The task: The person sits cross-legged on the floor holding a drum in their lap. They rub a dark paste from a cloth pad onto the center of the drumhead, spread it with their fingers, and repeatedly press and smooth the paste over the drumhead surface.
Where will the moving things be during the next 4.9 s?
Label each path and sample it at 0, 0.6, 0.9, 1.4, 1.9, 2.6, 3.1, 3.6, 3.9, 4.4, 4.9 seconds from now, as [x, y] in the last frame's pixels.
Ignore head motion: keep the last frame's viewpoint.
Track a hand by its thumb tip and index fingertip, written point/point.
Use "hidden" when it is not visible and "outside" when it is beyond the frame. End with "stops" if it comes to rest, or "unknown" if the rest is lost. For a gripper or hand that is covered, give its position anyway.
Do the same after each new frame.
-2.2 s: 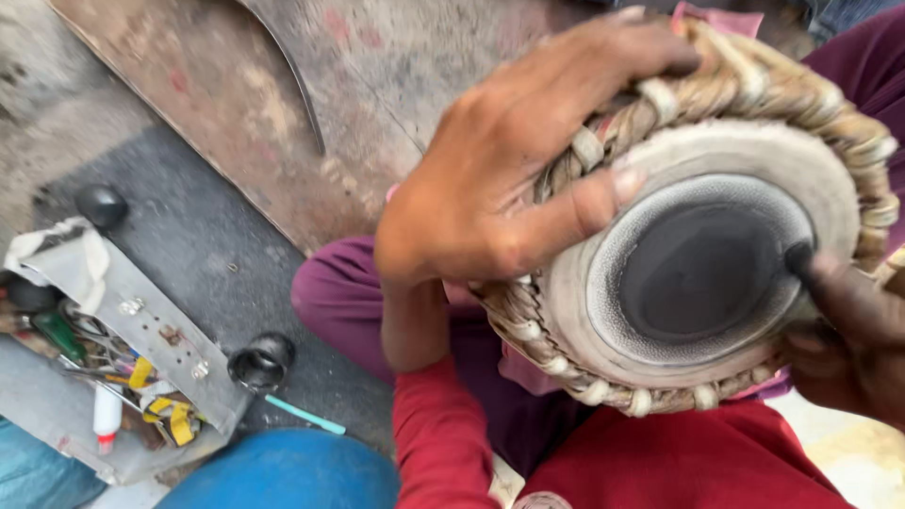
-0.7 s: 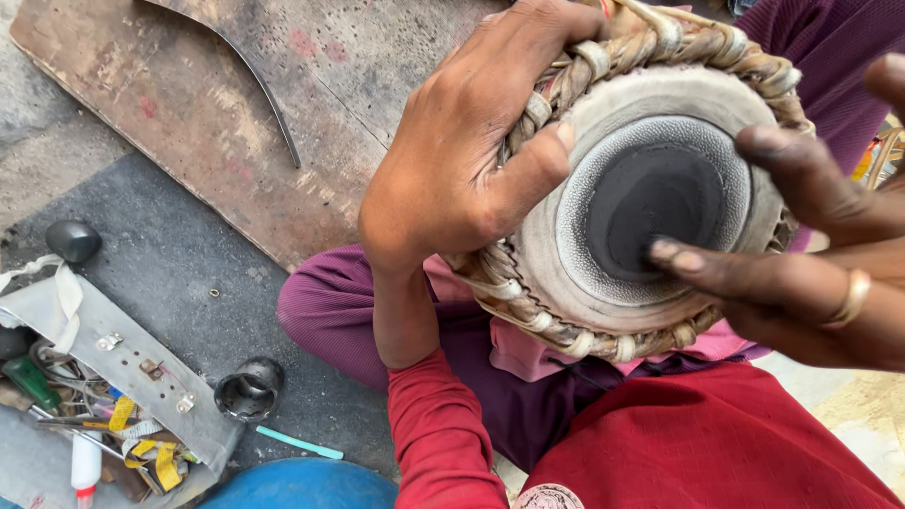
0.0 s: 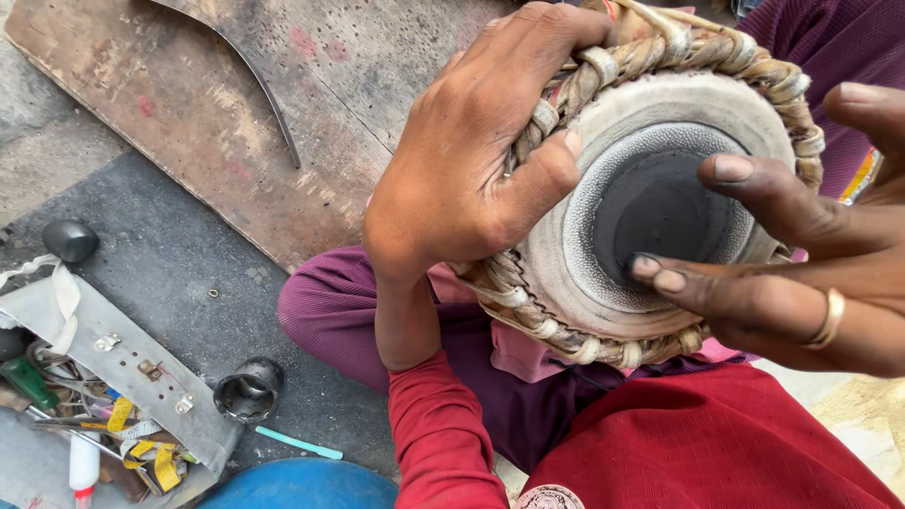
left hand: [566, 164]/[583, 43] [573, 166]/[583, 41] [570, 169]/[581, 45] [565, 165]/[582, 46] [569, 169]/[583, 47] [560, 164]/[578, 48] [569, 173]/[574, 49] [563, 174]/[574, 47] [557, 173]/[570, 50] [559, 172]/[565, 57] [559, 174]/[568, 45]
right hand: [730, 314]/[682, 284] [717, 274]/[689, 260] [713, 261]/[673, 224] [731, 299]/[682, 271] [728, 286]/[698, 269] [694, 300]/[660, 264] [690, 303]/[677, 266] [698, 298]/[690, 248] [675, 328]/[664, 281] [688, 298]/[688, 257] [688, 280]/[677, 228]

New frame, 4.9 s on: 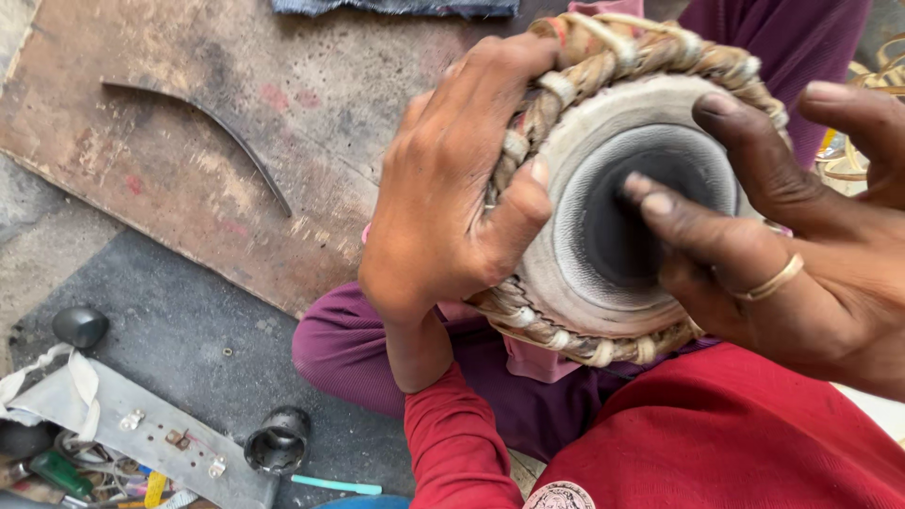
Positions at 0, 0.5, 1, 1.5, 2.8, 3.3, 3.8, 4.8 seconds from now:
small tabla drum with braided rim: [639, 202] [630, 189] [607, 184] [611, 177] [608, 177] [609, 174] [616, 184] [617, 202]
left hand: [550, 189]/[535, 64] [539, 171]/[485, 88] [564, 148]/[517, 4] [535, 173]/[519, 45] [540, 159]/[524, 41] [545, 161]/[527, 41] [537, 170]/[518, 49] [565, 186]/[495, 94]
right hand: [691, 262]/[671, 215] [720, 237]/[758, 190] [723, 52]/[731, 50] outside outside outside unknown

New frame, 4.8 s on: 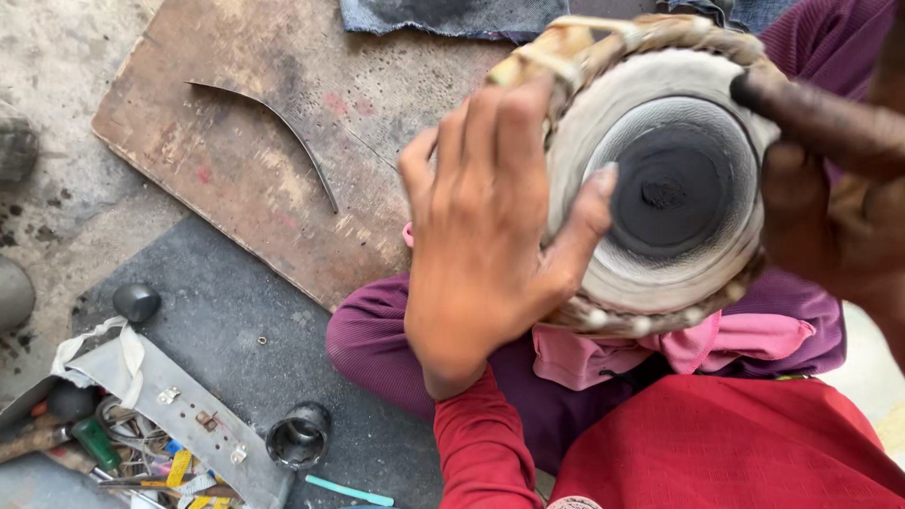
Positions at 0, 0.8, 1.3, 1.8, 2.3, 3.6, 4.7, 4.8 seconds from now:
small tabla drum with braided rim: [658, 181] [653, 180] [653, 176] [655, 177] [644, 174] [649, 176] [639, 171] [641, 168]
left hand: [607, 167]/[547, 78] [588, 167]/[593, 96] [595, 173]/[603, 110] [593, 176]/[593, 123] [589, 179]/[589, 124] [589, 180]/[559, 100] [586, 180]/[553, 69] [589, 180]/[554, 74]
right hand: [776, 149]/[760, 82] [720, 226]/[689, 214] [732, 266]/[697, 260] [743, 252]/[707, 239] [757, 244]/[727, 219] [729, 261]/[696, 227] [747, 242]/[706, 218] [745, 267]/[700, 234]

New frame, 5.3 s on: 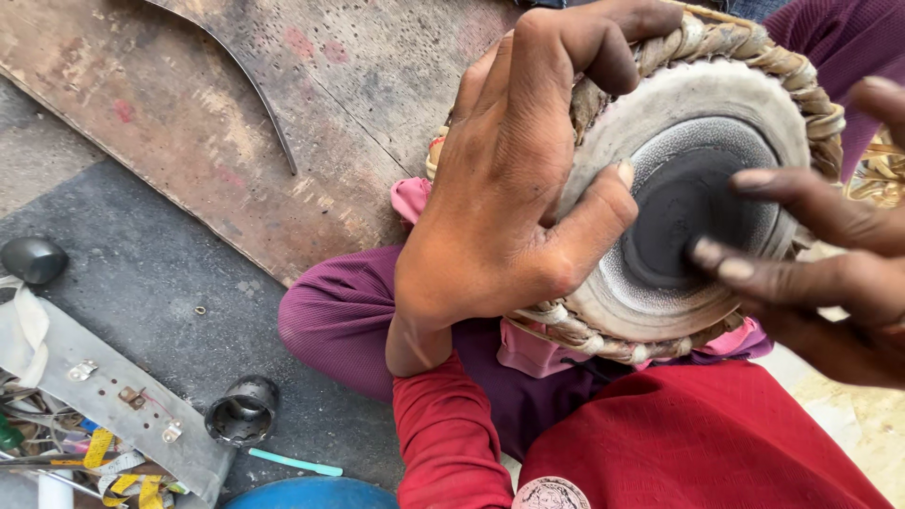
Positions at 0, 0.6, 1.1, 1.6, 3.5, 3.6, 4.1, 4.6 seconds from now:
small tabla drum with braided rim: [679, 195] [674, 195] [675, 189] [675, 191] [708, 200] [709, 202] [699, 194] [706, 193]
left hand: [594, 188]/[598, 69] [594, 186]/[597, 84] [602, 184]/[599, 87] [596, 185]/[598, 84] [626, 143]/[628, 26] [624, 149]/[626, 37] [623, 115]/[630, 24] [643, 164]/[627, 19]
right hand: [725, 277]/[728, 252] [731, 258]/[727, 213] [709, 313]/[671, 271] [748, 267]/[739, 250] unknown

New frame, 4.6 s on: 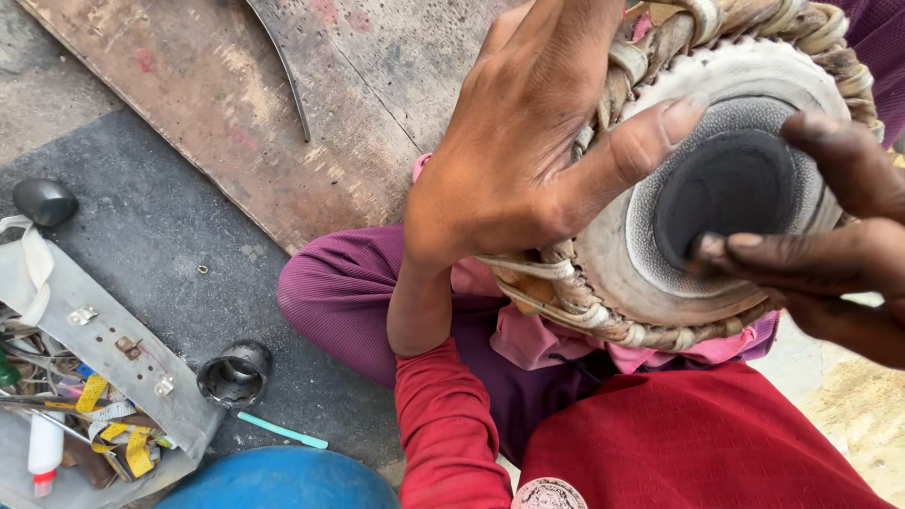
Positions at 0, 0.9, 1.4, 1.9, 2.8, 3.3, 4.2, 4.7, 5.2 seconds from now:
small tabla drum with braided rim: [707, 178] [699, 177] [695, 177] stops
left hand: [647, 145]/outside [614, 127]/[615, 22] [611, 130]/[610, 2] [599, 134]/outside [592, 140]/outside [581, 143]/outside [595, 142]/outside [598, 141]/outside [589, 147]/outside
right hand: [770, 275]/[747, 234] [744, 267]/[734, 244] [752, 197]/[708, 182] [746, 281]/[722, 264] [746, 285]/[740, 262] [770, 276]/[751, 240] [757, 245]/[751, 201] [753, 290]/[744, 259] [760, 247]/[765, 192]

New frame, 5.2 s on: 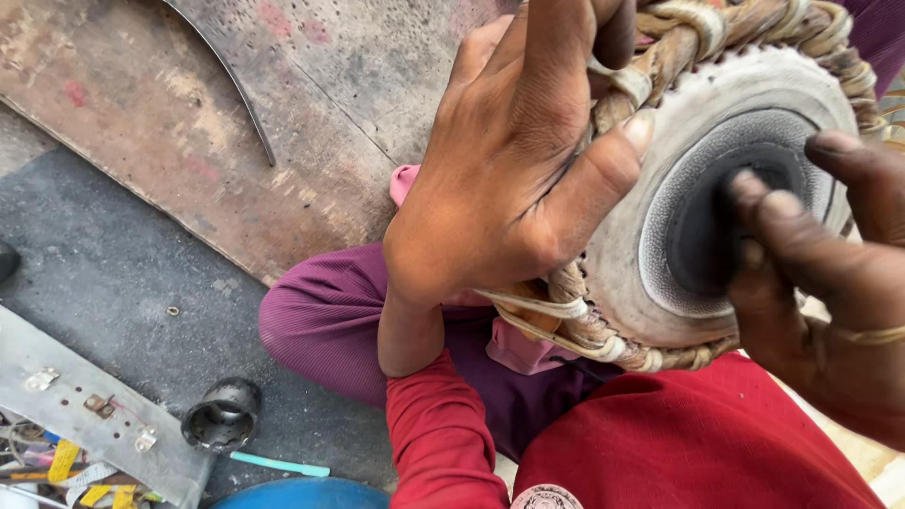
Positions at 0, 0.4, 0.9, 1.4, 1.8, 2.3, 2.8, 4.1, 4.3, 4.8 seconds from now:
small tabla drum with braided rim: [714, 191] [715, 192] [726, 173] [714, 170] [721, 175] [719, 171] [720, 166] [728, 167] [720, 163] [720, 174]
left hand: [591, 165]/outside [598, 150]/[560, 18] [606, 136]/outside [584, 140]/[622, 7] [589, 149]/[619, 10] [590, 147]/[628, 13] [585, 151]/[625, 21] [590, 142]/[624, 17] [592, 136]/[611, 19] [594, 129]/[610, 12]
right hand: [764, 248]/[770, 195] [792, 222]/[818, 153] [716, 232]/[722, 136] [698, 272]/[672, 247] [718, 220]/[701, 194] [740, 254]/[722, 245] [736, 226]/[723, 186] [739, 289]/[744, 264] [676, 242]/[690, 156] [772, 263]/[783, 206]

